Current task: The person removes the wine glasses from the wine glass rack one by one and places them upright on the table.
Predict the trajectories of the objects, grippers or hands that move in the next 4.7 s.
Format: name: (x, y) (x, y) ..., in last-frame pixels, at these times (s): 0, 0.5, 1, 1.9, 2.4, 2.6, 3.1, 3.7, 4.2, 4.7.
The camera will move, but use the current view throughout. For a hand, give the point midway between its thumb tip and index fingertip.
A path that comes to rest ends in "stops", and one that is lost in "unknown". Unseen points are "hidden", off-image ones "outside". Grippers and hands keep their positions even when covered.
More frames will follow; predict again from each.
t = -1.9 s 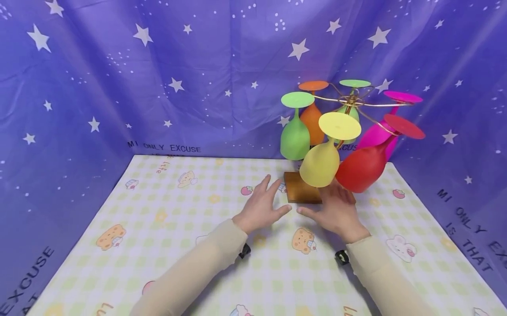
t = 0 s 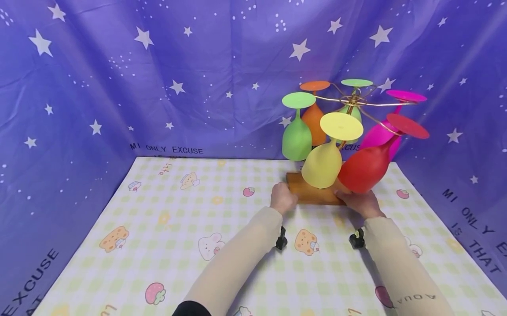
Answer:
gold wine glass rack with wooden base: (335, 155) (335, 155) (336, 155) (330, 156) (323, 156) (321, 155) (316, 155) (308, 155) (303, 154) (299, 154)
red wine glass: (372, 162) (372, 162) (372, 162) (365, 163) (356, 163) (353, 163) (347, 163) (338, 162) (332, 161) (326, 161)
left hand: (301, 193) (300, 195) (300, 195) (294, 197) (289, 195) (288, 196) (283, 196) (278, 195) (274, 194) (270, 194)
right hand: (349, 187) (349, 187) (349, 188) (345, 189) (339, 189) (337, 189) (332, 188) (324, 189) (319, 189) (315, 189)

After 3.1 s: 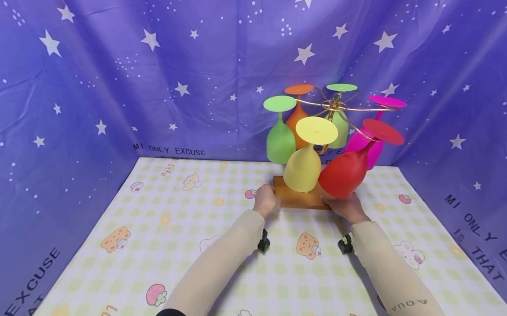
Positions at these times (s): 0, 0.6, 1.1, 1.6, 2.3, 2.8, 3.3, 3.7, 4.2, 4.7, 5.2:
gold wine glass rack with wooden base: (318, 159) (311, 158) (306, 157) (302, 157) (295, 157) (291, 157) (288, 156) (284, 156) (281, 156) stops
red wine glass: (350, 167) (341, 166) (335, 165) (329, 165) (321, 165) (316, 165) (312, 165) (308, 165) (303, 165) (299, 164) (299, 164)
left hand: (286, 199) (280, 198) (276, 197) (272, 196) (267, 196) (263, 197) (261, 198) (258, 198) (254, 199) stops
right hand: (335, 192) (326, 192) (322, 193) (317, 193) (311, 193) (308, 195) (305, 195) (303, 197) (299, 196) stops

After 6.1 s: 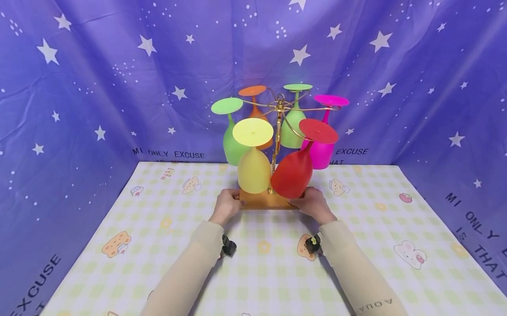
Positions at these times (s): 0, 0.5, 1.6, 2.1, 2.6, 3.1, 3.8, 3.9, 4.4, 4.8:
right hand: (300, 202) (300, 199) (329, 175) (337, 169) (352, 153) (355, 136) (333, 139) stops

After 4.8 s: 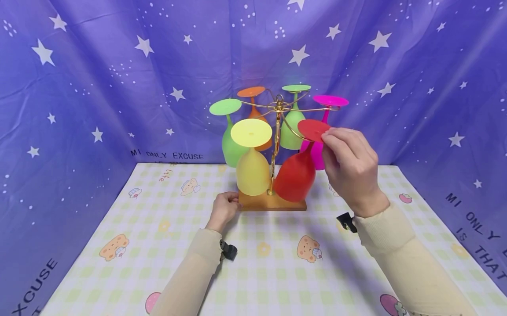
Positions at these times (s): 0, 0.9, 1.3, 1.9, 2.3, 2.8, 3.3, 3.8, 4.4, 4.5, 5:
red wine glass: (299, 168) (292, 164) (290, 164) (291, 158) (296, 154) (303, 160) (310, 169) (313, 179) (307, 194) (306, 196) (295, 204)
right hand: (334, 137) (321, 131) (312, 129) (319, 117) (324, 112) (337, 119) (351, 129) (358, 143) (352, 160) (350, 162) (338, 169)

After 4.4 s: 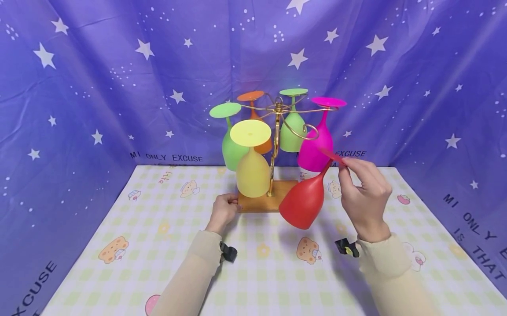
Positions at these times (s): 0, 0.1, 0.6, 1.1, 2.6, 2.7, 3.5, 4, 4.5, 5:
red wine glass: (307, 196) (305, 197) (294, 205) (289, 208) (280, 211) (279, 211) (278, 205) (275, 199) (268, 197) (257, 198)
left hand: (246, 203) (246, 203) (246, 202) (250, 200) (244, 204) (248, 211) (267, 220) (268, 214) (262, 209) (257, 205)
right hand: (350, 161) (349, 164) (337, 170) (332, 174) (323, 180) (322, 182) (323, 185) (322, 188) (316, 193) (312, 192)

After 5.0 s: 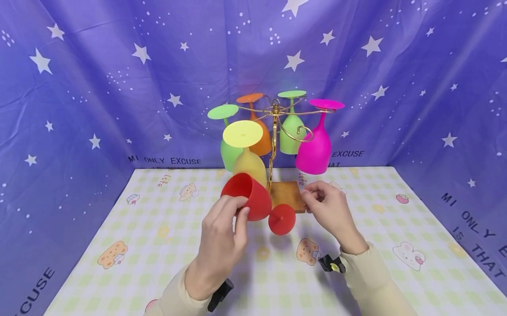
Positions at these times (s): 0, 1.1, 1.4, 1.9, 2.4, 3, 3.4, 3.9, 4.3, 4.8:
red wine glass: (255, 200) (219, 197) (206, 196) (193, 186) (178, 175) (168, 165) (159, 162) (154, 162) (150, 166) (150, 166)
left hand: (256, 207) (227, 196) (216, 192) (200, 182) (182, 167) (167, 154) (163, 152) (160, 152) (156, 156) (157, 158)
right hand: (311, 193) (313, 193) (309, 194) (307, 194) (306, 198) (307, 203) stops

